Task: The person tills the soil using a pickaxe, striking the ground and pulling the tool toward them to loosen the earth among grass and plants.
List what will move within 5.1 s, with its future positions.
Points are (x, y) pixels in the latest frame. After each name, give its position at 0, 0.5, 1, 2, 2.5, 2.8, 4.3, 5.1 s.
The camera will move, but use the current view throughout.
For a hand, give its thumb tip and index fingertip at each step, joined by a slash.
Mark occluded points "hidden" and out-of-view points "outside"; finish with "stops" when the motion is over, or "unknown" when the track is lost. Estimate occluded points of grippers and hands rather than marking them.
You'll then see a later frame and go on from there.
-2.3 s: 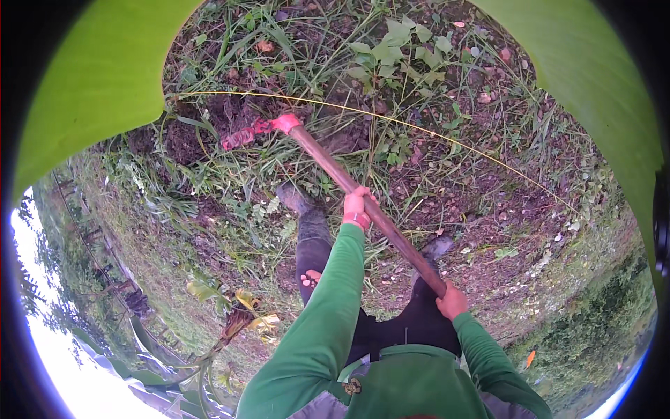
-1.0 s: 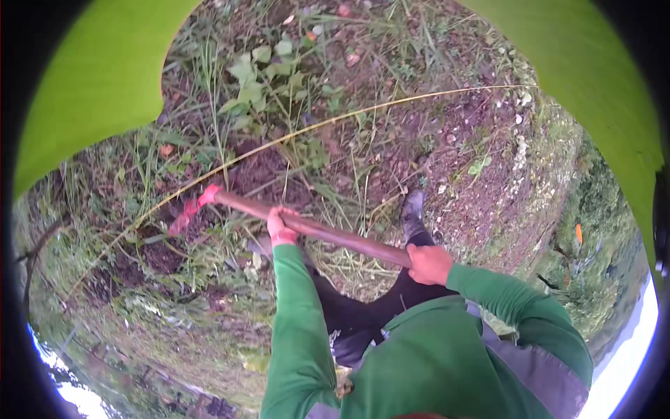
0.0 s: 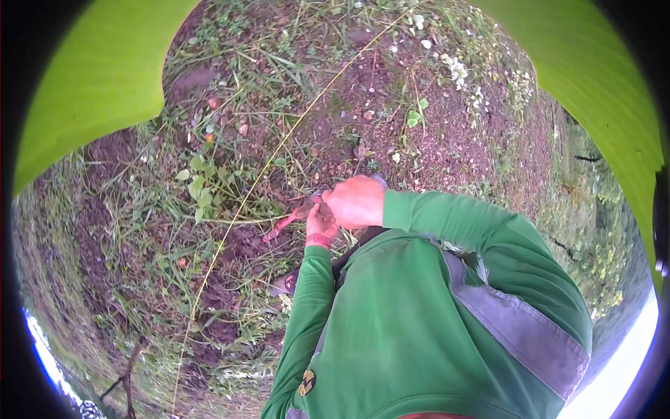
red-headed pickaxe with wooden handle: (312, 203) (311, 208) (314, 180) (312, 163) (328, 169) (327, 180) (330, 122) (308, 126)
broad-leaved weed with long grass blades: (205, 186) (205, 186) (205, 186) (205, 186) (205, 186) (205, 186) (205, 186) (231, 206)
left hand: (321, 204)/(327, 202) (325, 223)/(321, 220) (313, 224)/(316, 225) (419, 190)/(424, 187) (430, 191)/(433, 185) (371, 184)/(371, 187) (284, 198)/(281, 223) (315, 234)/(322, 243)
right hand: (346, 211)/(342, 201) (314, 178)/(316, 177) (315, 161)/(316, 160) (325, 124)/(324, 120) (333, 133)/(329, 127) (362, 101)/(356, 97) (336, 54)/(331, 48) (299, 63)/(293, 60)

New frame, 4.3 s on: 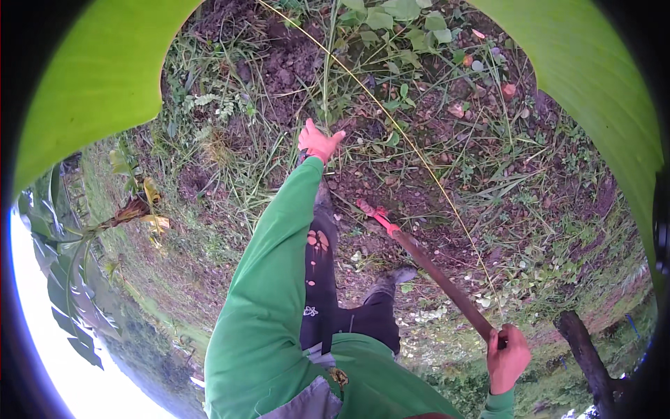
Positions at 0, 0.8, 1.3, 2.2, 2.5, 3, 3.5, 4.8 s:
red-headed pickaxe with wooden handle: (429, 270) (439, 260) (447, 334) (425, 356) (435, 334) (426, 300) (410, 286) (347, 177)
broad-leaved weed with long grass blades: (389, 26) (352, 56) (224, 285) hidden hidden hidden hidden hidden
left hand: (341, 135)/(305, 120) (282, 160)/(269, 166) (218, 327)/(215, 329) (347, 320)/(330, 307) (350, 316)/(326, 300) (430, 298)/(415, 288) (428, 294)/(426, 298) (364, 185)/(362, 190)
right hand: (498, 332)/(506, 330) (515, 298)/(523, 295) (484, 322)/(499, 318) (459, 357)/(472, 348) (478, 357)/(489, 343) (467, 369)/(475, 353) (434, 390)/(447, 375) (375, 333)/(390, 321)

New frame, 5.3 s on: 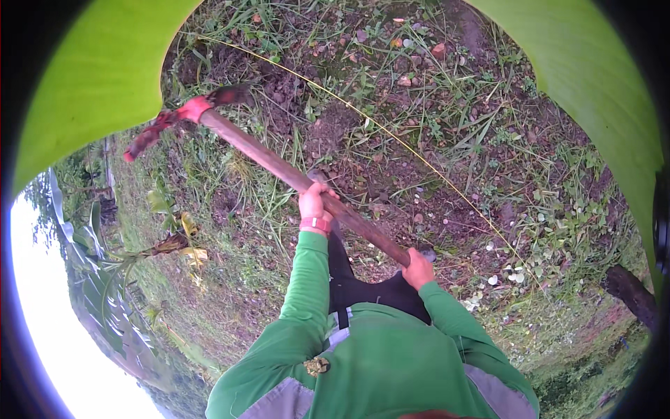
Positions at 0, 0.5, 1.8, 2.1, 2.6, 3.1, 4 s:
red-headed pickaxe with wooden handle: (281, 169) (226, 124) (318, 155) (269, 130) (332, 142) (322, 166) (340, 198)
left hand: (318, 184)/(313, 182) (224, 108)/(227, 108) (353, 167)/(349, 168) (307, 127)/(304, 129) (347, 151)/(345, 154) (352, 180)/(352, 183) (370, 203)/(371, 206)
right hand: (400, 265)/(407, 254) (363, 168)/(365, 157) (427, 259)/(433, 250) (410, 208)/(415, 198) (378, 272)/(391, 262) (416, 279)/(424, 269) (451, 280)/(455, 273)

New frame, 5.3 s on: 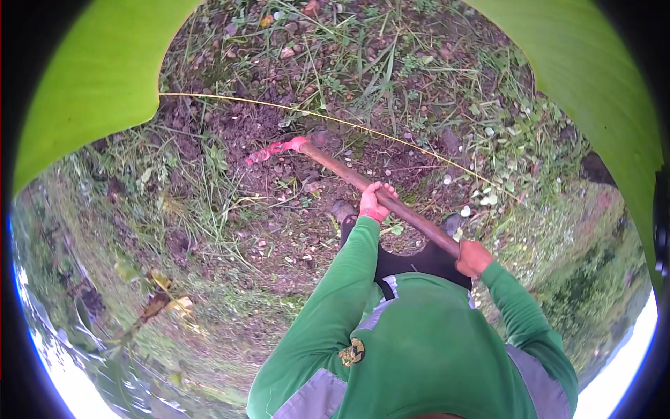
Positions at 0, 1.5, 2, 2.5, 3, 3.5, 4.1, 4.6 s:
red-headed pickaxe with wooden handle: (351, 177) (350, 164) (341, 174) (285, 185) (345, 165) (339, 177) (319, 203) (335, 181)
left hand: (376, 180)/(380, 186) (377, 168)/(378, 172) (364, 177)/(364, 179) (334, 176)/(325, 177) (360, 176)/(358, 180) (362, 187)/(362, 189) (364, 202)/(358, 202) (348, 179)/(347, 181)
right hand: (462, 261)/(462, 252) (446, 217)/(446, 205) (439, 250)/(440, 234) (416, 211)/(416, 199) (439, 243)/(441, 229) (439, 261)/(442, 249) (440, 247)/(440, 236) (433, 256)/(437, 244)

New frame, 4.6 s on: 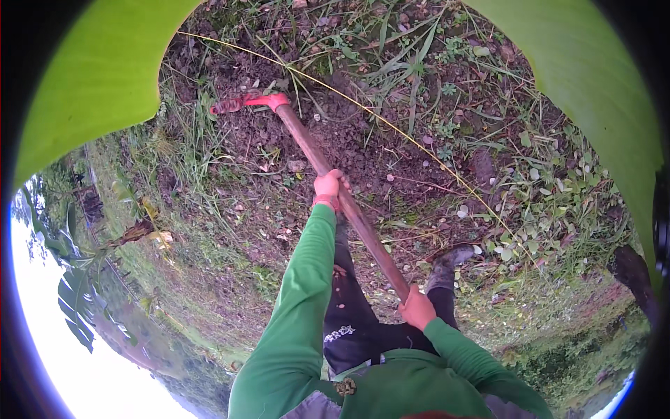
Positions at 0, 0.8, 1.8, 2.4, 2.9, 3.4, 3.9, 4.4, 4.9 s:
red-headed pickaxe with wooden handle: (319, 163) (240, 216) (440, 250) (422, 231) (426, 221) (388, 265) (422, 203) (415, 223) (403, 223)
left hand: (339, 167)/(338, 169) (296, 217)/(295, 218) (396, 183)/(397, 195) (405, 184)/(404, 191) (442, 226)/(440, 228) (442, 276)/(433, 272) (444, 217)/(437, 214) (420, 210)/(417, 212) (426, 239)/(423, 239)
right hand: (403, 302)/(415, 289) (434, 279)/(441, 266) (478, 389)/(484, 328) (469, 393)/(471, 326) (478, 319)/(485, 304) (477, 304)/(483, 294) (488, 284)/(492, 274) (458, 338)/(467, 319) (460, 326)/(467, 315)

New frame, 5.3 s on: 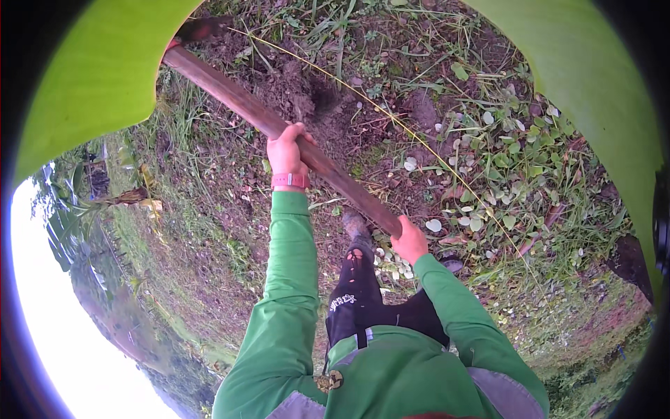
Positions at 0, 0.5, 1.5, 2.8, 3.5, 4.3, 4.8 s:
red-headed pickaxe with wooden handle: (262, 117) (334, 139) (231, 157) (356, 177) (410, 191) (348, 181) (411, 190)
left hand: (299, 125)/(292, 125) (353, 147)/(352, 150) (266, 133)/(272, 140) (412, 198)/(403, 194) (420, 197)/(419, 200) (404, 192)/(393, 190) (416, 193)/(414, 198)
right hand: (394, 236)/(400, 224) (391, 276)/(406, 264) (422, 212)/(427, 201) (455, 281)/(462, 273) (452, 331)/(463, 323) (459, 269)/(463, 259) (439, 339)/(450, 330)

